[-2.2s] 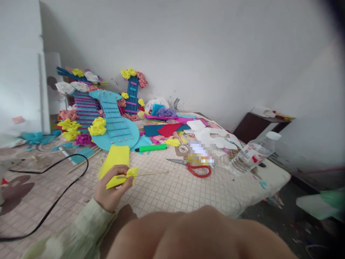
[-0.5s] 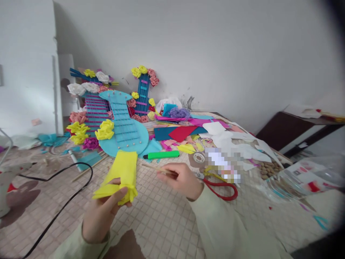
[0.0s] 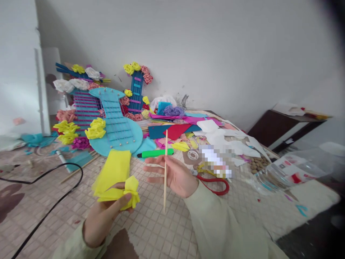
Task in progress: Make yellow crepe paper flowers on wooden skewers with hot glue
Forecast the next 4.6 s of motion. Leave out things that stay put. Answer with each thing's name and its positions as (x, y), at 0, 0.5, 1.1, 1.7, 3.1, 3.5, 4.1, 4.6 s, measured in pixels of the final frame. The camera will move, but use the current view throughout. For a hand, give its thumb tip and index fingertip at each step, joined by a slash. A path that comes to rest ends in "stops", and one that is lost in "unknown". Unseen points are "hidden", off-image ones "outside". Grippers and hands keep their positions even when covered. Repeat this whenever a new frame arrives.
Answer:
yellow crepe paper flower: (124, 194) (124, 194) (126, 192) (129, 193) (126, 187) stops
wooden skewer: (165, 171) (163, 180) (165, 179) (160, 197) (155, 201) (154, 202) stops
left hand: (131, 193)/(127, 188) (131, 193)/(128, 188) (135, 191)/(131, 186) (132, 205)/(137, 190) (135, 224)/(141, 213) (135, 224)/(142, 219) (139, 223)/(138, 226) (139, 223)/(136, 229)
right hand: (165, 155)/(159, 162) (154, 175)/(165, 168) (157, 177)/(167, 166) (174, 202)/(166, 183) (184, 212)/(160, 192) (182, 217)/(161, 195) stops

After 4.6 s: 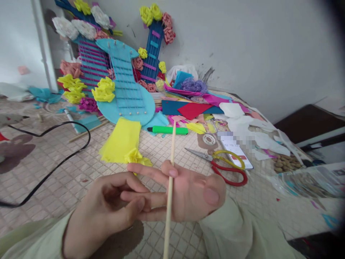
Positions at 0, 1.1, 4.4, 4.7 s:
left hand: (148, 199)/(144, 204) (147, 205)/(139, 208) (152, 204)/(140, 190) (157, 198)/(144, 187)
right hand: (219, 213)/(181, 180) (214, 203)/(180, 179) unknown

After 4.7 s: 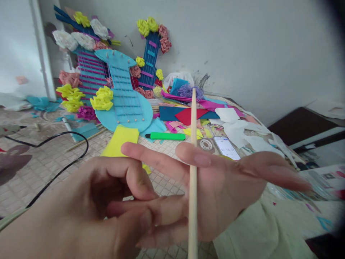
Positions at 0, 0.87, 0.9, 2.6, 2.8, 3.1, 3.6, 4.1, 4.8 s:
yellow crepe paper flower: (146, 169) (146, 169) (146, 169) (146, 169) (146, 169) (146, 169) (146, 169) (135, 174) (159, 179)
wooden skewer: hidden (193, 176) (193, 176) (194, 172) (193, 172) (193, 173) (194, 151) (180, 151) (176, 153)
left hand: (154, 214)/(142, 202) (148, 215)/(133, 207) (148, 216)/(133, 207) unknown

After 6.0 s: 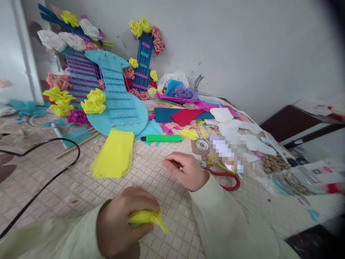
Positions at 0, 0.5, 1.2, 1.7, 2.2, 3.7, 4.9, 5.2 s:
yellow crepe paper flower: (148, 217) (142, 188) (141, 186) (143, 186) (142, 192) (144, 197) (149, 196) (148, 189)
wooden skewer: (162, 163) (177, 164) (166, 162) (154, 172) (152, 178) (149, 179) (150, 179) (155, 172)
left hand: (151, 226)/(160, 208) (150, 193)/(147, 186) (149, 188)/(149, 179) (144, 190)/(150, 180) (146, 185)/(149, 181) (147, 186)/(151, 182) (146, 187)/(149, 174) (148, 196)/(150, 175)
right hand: (165, 163)/(164, 167) (175, 148)/(174, 156) (166, 160)/(166, 167) (159, 173)/(162, 178) (157, 180)/(159, 185) (155, 182)/(147, 180) (154, 180)/(150, 177) (159, 173)/(155, 173)

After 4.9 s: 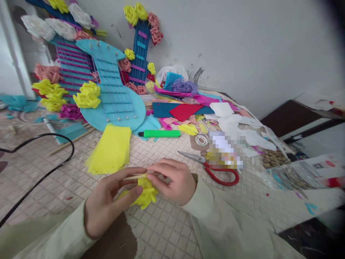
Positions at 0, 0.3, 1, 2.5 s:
yellow crepe paper flower: (143, 193) (140, 186) (138, 187) (133, 178)
wooden skewer: (147, 175) (151, 168) (152, 171) (151, 171)
left hand: (142, 184)/(145, 170) (143, 193)/(146, 171) (146, 188)/(144, 180) (144, 180)/(135, 158)
right hand: (150, 176)/(146, 174) (155, 169)/(152, 169) (153, 171)/(150, 172) (149, 173)/(147, 172)

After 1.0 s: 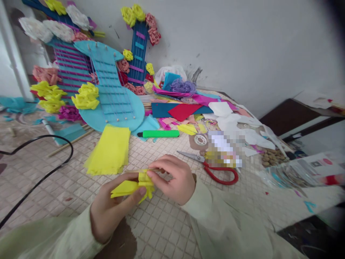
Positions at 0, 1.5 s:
yellow crepe paper flower: (137, 187) (132, 178)
left hand: (145, 188)/(143, 180) (143, 180)/(134, 158)

